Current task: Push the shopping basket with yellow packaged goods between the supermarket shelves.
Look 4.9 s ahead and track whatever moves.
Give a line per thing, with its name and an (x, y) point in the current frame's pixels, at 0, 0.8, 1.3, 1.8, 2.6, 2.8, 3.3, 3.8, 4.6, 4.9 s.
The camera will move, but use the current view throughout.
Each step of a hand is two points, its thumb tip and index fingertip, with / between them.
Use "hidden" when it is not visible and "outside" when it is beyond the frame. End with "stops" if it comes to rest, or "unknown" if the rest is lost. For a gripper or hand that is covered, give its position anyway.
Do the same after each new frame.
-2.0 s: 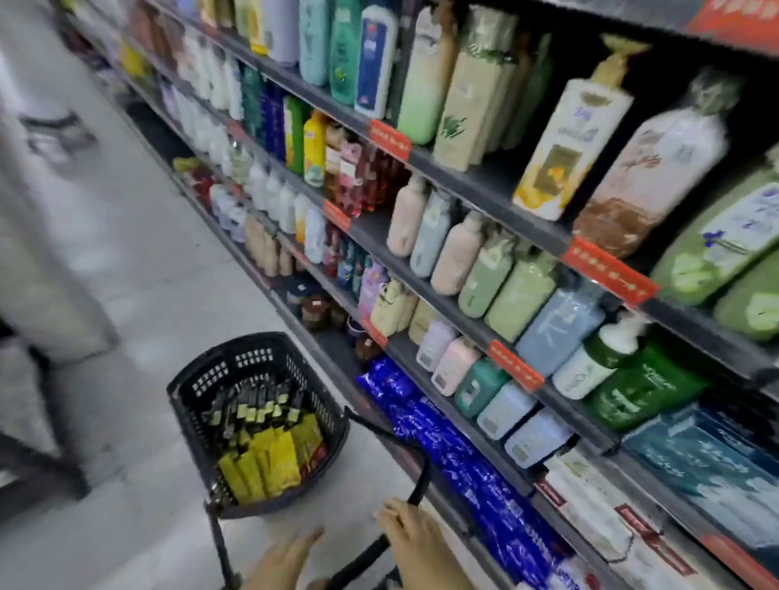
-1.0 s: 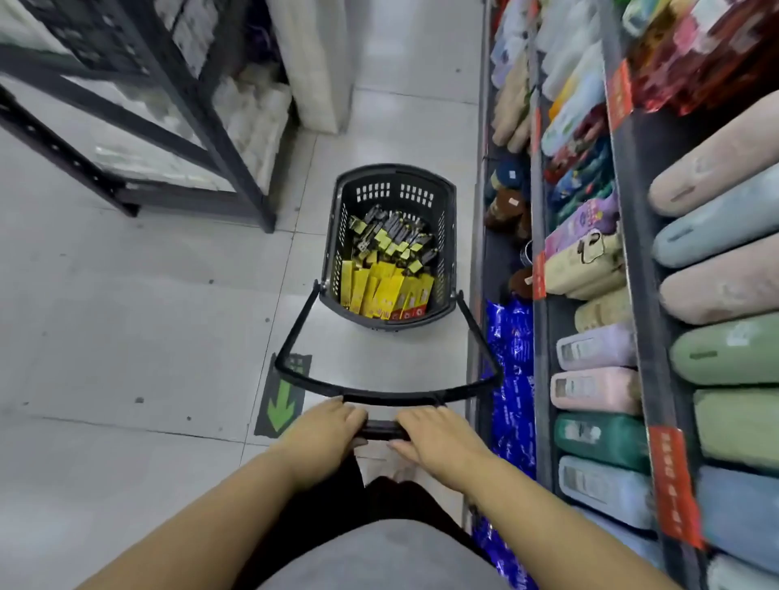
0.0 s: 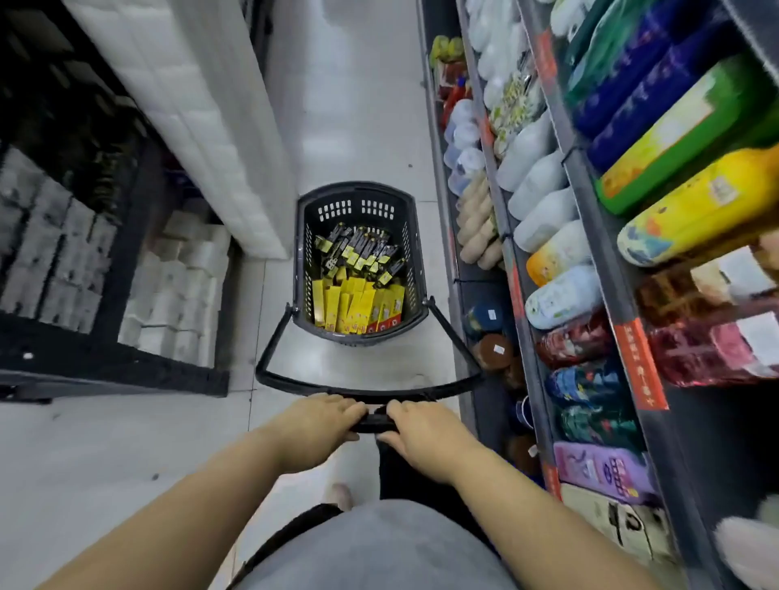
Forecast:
black plastic shopping basket: (359, 264) (353, 54) outside outside outside outside outside outside outside outside
left hand: (361, 428)/(360, 412) (364, 145)/(361, 144) (341, 29)/(341, 34) outside outside outside outside outside outside outside
right hand: (376, 428)/(391, 412) (373, 143)/(387, 147) (347, 28)/(360, 38) outside outside outside outside outside outside outside

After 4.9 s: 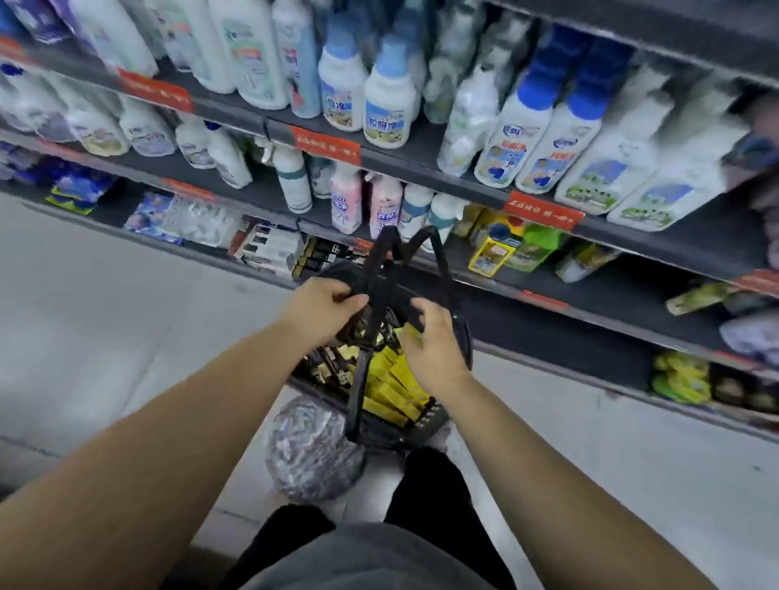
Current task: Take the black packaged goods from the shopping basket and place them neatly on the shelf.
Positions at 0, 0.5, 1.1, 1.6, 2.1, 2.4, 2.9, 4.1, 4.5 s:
black plastic shopping basket: (377, 359) (376, 342) (371, 346) (420, 382) stops
slim black box with yellow end: hidden hidden hidden hidden (392, 332) (392, 332) (409, 345) (394, 338) (393, 340)
slim black box with yellow end: hidden hidden hidden hidden hidden (400, 356) (421, 364) (403, 352) (403, 348)
left hand: (366, 293)/(352, 308) (347, 288)/(345, 293) (262, 311)/(260, 308) (344, 318)/(358, 307) (372, 327)/(373, 324) (386, 333)/(381, 330) (403, 337)/(392, 333) (405, 340)/(410, 334) (404, 345)/(409, 338)
right hand: (399, 328)/(407, 298) (344, 315)/(367, 285) (306, 320)/(321, 308) (366, 339)/(370, 330) (377, 364)/(389, 341) (386, 366)/(406, 355) (418, 354)/(424, 356) (404, 345)/(407, 342) (419, 345)/(416, 343)

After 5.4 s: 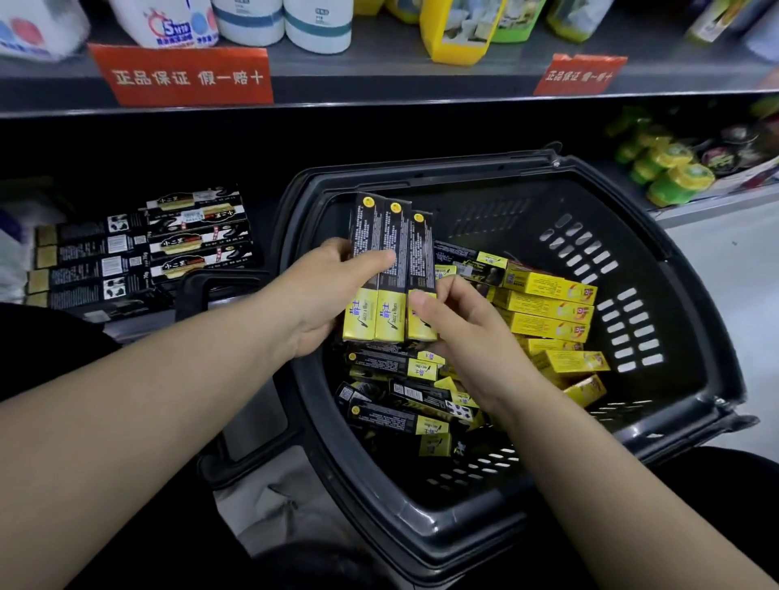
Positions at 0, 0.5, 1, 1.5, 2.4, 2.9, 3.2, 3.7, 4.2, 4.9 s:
slim black box with yellow end: (364, 268) (335, 247) (258, 239) (148, 236) (250, 241) (102, 248) (99, 244) (106, 252) (122, 258) (122, 255)
slim black box with yellow end: (393, 271) (368, 251) (300, 243) (201, 236) (290, 232) (144, 243) (143, 240) (149, 250) (162, 256) (163, 252)
slim black box with yellow end: (421, 276) (400, 254) (333, 245) (232, 235) (316, 220) (167, 233) (166, 228) (171, 242) (184, 248) (305, 203)
slim black box with yellow end: hidden (458, 258) (427, 254) (280, 236) (365, 218) (290, 223) (296, 253) (300, 259) (304, 265) (281, 259)
left hand: (400, 256)/(385, 250) (412, 261)/(359, 229) (334, 254)/(314, 228) (233, 231)/(176, 198) (309, 223)/(300, 223) (154, 221)/(114, 227) (163, 225)/(125, 223) (170, 238)/(131, 233) (174, 240)/(133, 238) (184, 244)/(157, 240)
right hand: (406, 298)/(434, 310) (439, 274)/(434, 260) (433, 265)/(438, 267) (251, 219)/(277, 216) (324, 195)/(325, 191) (289, 206)/(297, 202) (293, 254)/(313, 241) unknown

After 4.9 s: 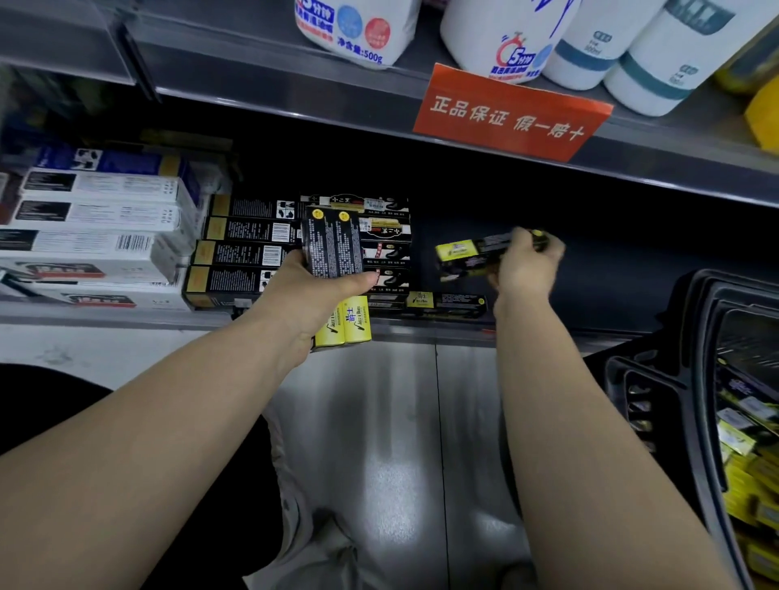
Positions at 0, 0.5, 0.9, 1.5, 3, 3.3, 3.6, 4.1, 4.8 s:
slim black box with yellow end: (323, 276) (333, 278) (333, 279) (334, 279) (341, 282) (358, 276) (421, 252) (455, 239) (448, 259)
slim black box with yellow end: (352, 276) (362, 277) (362, 278) (362, 278) (444, 271) stops
slim black box with yellow end: (489, 249) (449, 277) (445, 287) stops
left hand: (380, 277)/(345, 258) (388, 275)/(354, 255) (388, 276)/(355, 256) (388, 280)/(353, 258) (365, 290)/(339, 259) (377, 294)/(363, 252) (374, 293)/(355, 244) (367, 279)/(368, 258) (373, 283)/(382, 271)
right hand: (516, 234)/(528, 233) (467, 264)/(484, 273) (455, 284)/(468, 275) (431, 312)/(445, 274) (467, 271)/(471, 260) (395, 224)/(387, 204) (440, 231)/(443, 228) (465, 228)/(479, 231) (463, 263)/(446, 249)

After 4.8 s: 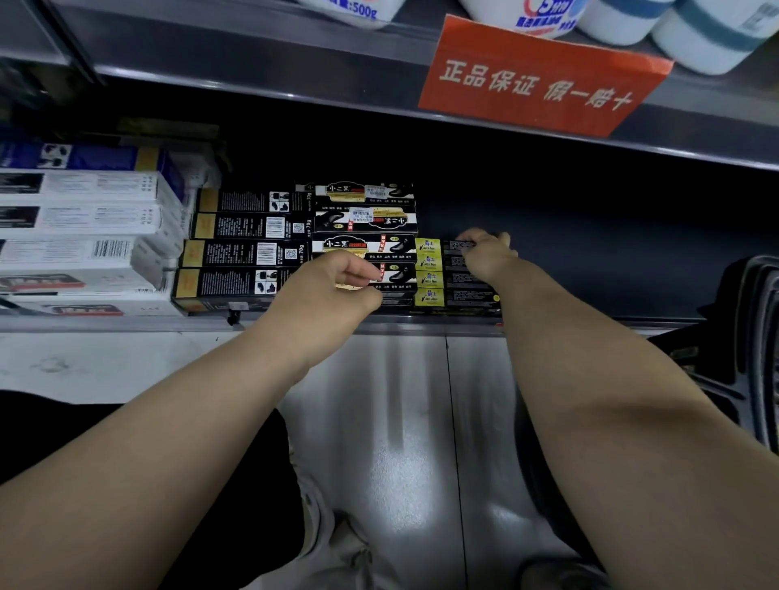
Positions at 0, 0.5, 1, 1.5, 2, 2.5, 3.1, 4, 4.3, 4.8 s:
slim black box with yellow end: hidden hidden outside outside outside outside outside outside (761, 358) (423, 277)
slim black box with yellow end: hidden hidden hidden hidden hidden (708, 416) outside outside outside (454, 278)
slim black box with yellow end: hidden hidden hidden hidden hidden hidden outside outside outside (547, 237)
left hand: (377, 285)/(387, 271) (537, 301)/(548, 286) outside outside outside outside outside outside outside/(772, 322) (483, 264)/(450, 252)
right hand: (474, 252)/(456, 237) (517, 220)/(510, 215) outside outside/(777, 413) outside (722, 449)/(732, 409) outside outside outside (524, 226)/(541, 207)

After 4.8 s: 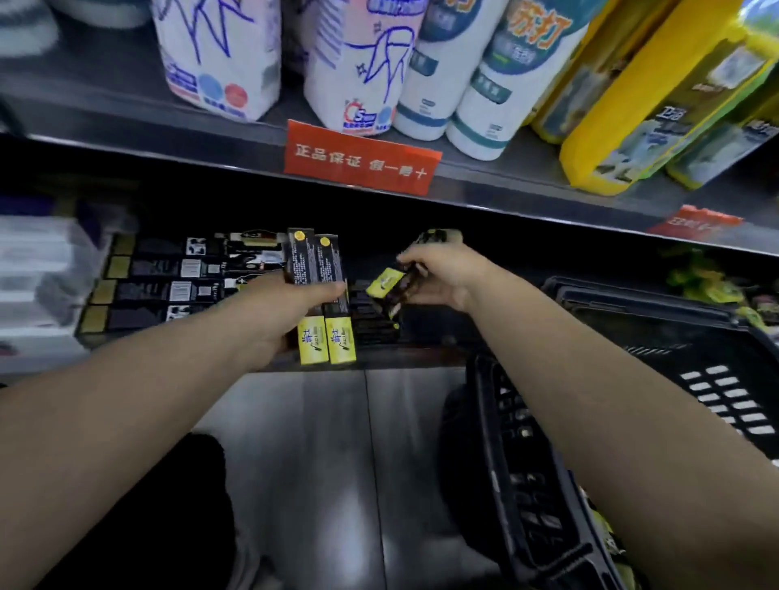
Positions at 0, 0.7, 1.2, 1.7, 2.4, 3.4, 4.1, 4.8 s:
slim black box with yellow end: (307, 296) (245, 274) (248, 275) (248, 272) (250, 269) (268, 286) (359, 228) (353, 246)
slim black box with yellow end: (335, 298) (274, 278) (276, 280) (303, 275) (364, 255) hidden (354, 258) (354, 258)
slim black box with yellow end: (411, 268) (360, 267) stops
left hand: (352, 285)/(334, 279) (283, 269)/(273, 262) (286, 272)/(278, 264) (285, 269)/(276, 261) (284, 267)/(266, 257) (292, 305)/(284, 277) (280, 277)/(276, 253) (310, 273)/(314, 261)
right hand: (394, 260)/(412, 247) (366, 259)/(389, 262) (373, 271)/(377, 267) (295, 236)/(297, 228) (380, 248)/(407, 254) (286, 304)/(272, 260) (376, 234)/(388, 220) (369, 258)/(374, 236)

